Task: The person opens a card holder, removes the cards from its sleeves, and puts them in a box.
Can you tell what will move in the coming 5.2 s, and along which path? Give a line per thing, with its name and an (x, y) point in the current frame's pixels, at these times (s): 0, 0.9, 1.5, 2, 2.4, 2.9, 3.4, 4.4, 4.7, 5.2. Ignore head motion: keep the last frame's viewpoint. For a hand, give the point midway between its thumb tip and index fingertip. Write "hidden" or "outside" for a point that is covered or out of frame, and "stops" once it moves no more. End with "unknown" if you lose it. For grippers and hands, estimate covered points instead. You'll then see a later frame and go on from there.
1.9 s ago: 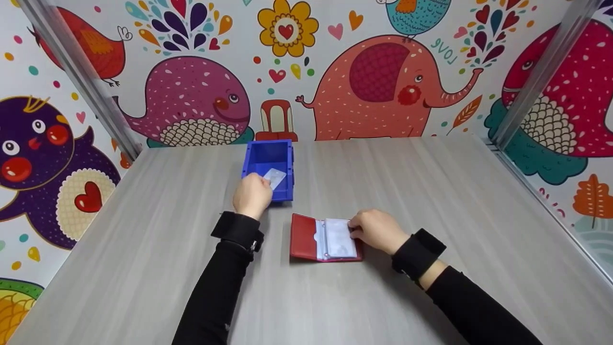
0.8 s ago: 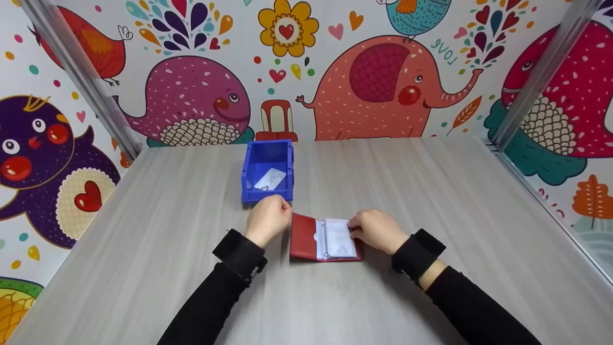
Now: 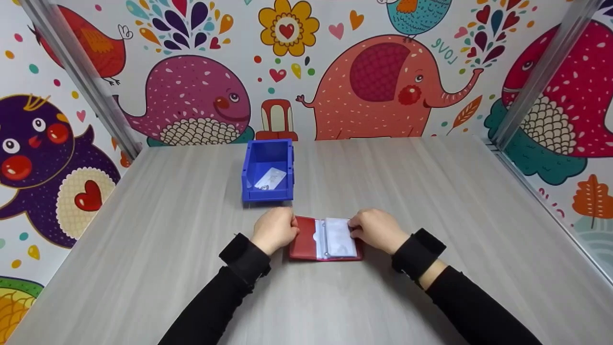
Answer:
right hand: (351, 237) (350, 236) (351, 237) (349, 234) (349, 231) (348, 232) (348, 235) (343, 239) (340, 238) (337, 238)

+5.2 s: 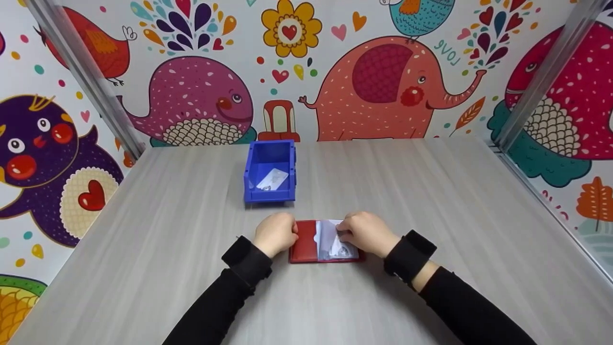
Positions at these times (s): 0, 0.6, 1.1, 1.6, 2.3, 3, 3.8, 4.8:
left hand: (293, 241) (307, 232) (329, 243) (329, 250) (315, 248) (302, 240) (296, 244) (295, 248)

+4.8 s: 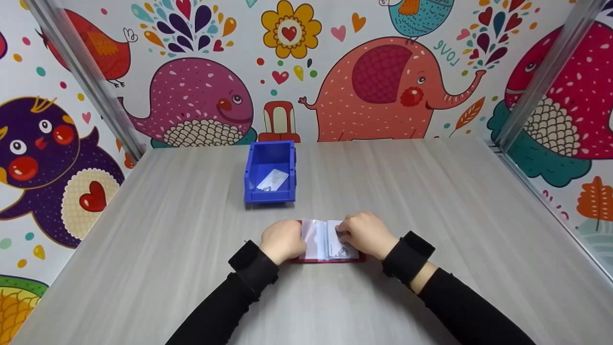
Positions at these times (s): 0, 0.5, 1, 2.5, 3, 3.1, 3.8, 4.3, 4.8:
left hand: (295, 248) (296, 246) (296, 246) (296, 246) (300, 244) (302, 243) (317, 248) (320, 250) (323, 251)

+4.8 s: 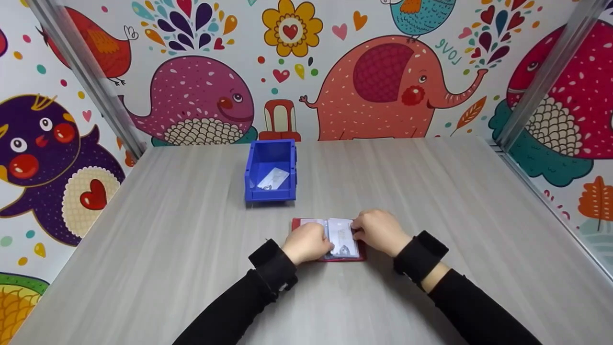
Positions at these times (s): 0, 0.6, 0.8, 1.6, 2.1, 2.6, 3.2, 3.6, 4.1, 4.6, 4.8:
white printed card: (342, 238) (341, 238) (340, 238) (328, 236) (325, 236) (319, 234) (306, 213) (291, 191) (275, 173) stops
left hand: (324, 250) (324, 249) (323, 248) (309, 249) (303, 249) (298, 247) (286, 230) (273, 210) (263, 195) stops

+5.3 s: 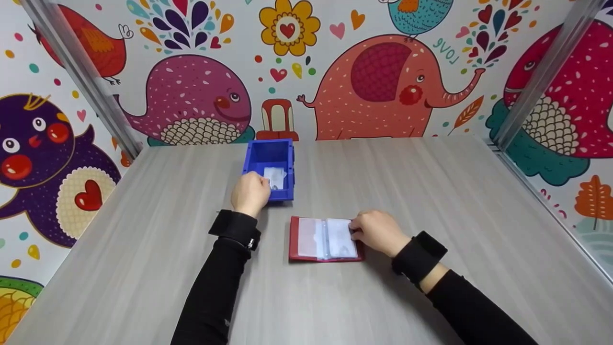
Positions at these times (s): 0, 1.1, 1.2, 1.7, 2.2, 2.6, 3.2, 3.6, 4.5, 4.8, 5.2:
left hand: (265, 189) (269, 203) (271, 205) (287, 218) (295, 229) (298, 239) stops

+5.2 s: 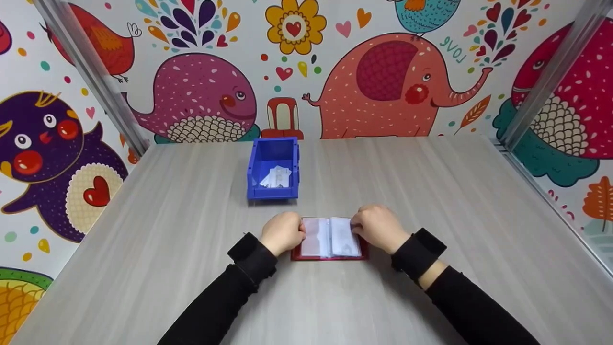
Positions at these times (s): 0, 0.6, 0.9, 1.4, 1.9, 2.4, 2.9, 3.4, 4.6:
left hand: (301, 241) (301, 241) (301, 241) (301, 241) (301, 241) (301, 241) (300, 241) (305, 232) (326, 248)
right hand: (355, 233) (354, 236) (352, 237) (347, 237) (344, 240) stops

